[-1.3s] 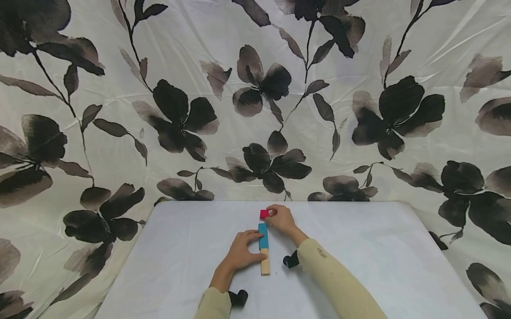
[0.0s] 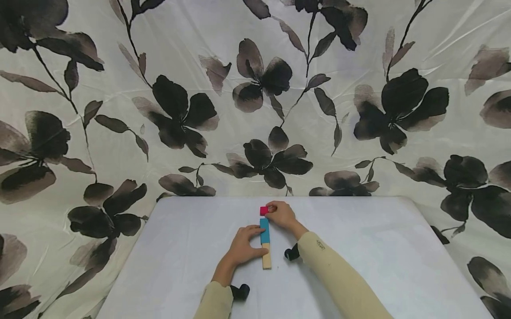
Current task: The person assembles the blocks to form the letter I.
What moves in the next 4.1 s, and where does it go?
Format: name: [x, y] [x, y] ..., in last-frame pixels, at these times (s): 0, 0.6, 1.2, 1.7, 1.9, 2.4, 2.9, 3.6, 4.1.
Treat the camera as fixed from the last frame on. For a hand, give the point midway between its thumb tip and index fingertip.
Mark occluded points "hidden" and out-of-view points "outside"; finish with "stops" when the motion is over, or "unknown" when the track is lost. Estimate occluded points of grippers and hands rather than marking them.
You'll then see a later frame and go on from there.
left hand: [260, 237] [260, 238] [260, 238] [260, 238] [260, 238] [260, 237] [260, 237] [254, 229] [241, 238]
right hand: [259, 210] [259, 209] [259, 209] [258, 209] [258, 208] [258, 207] [260, 206] [278, 206] [297, 215]

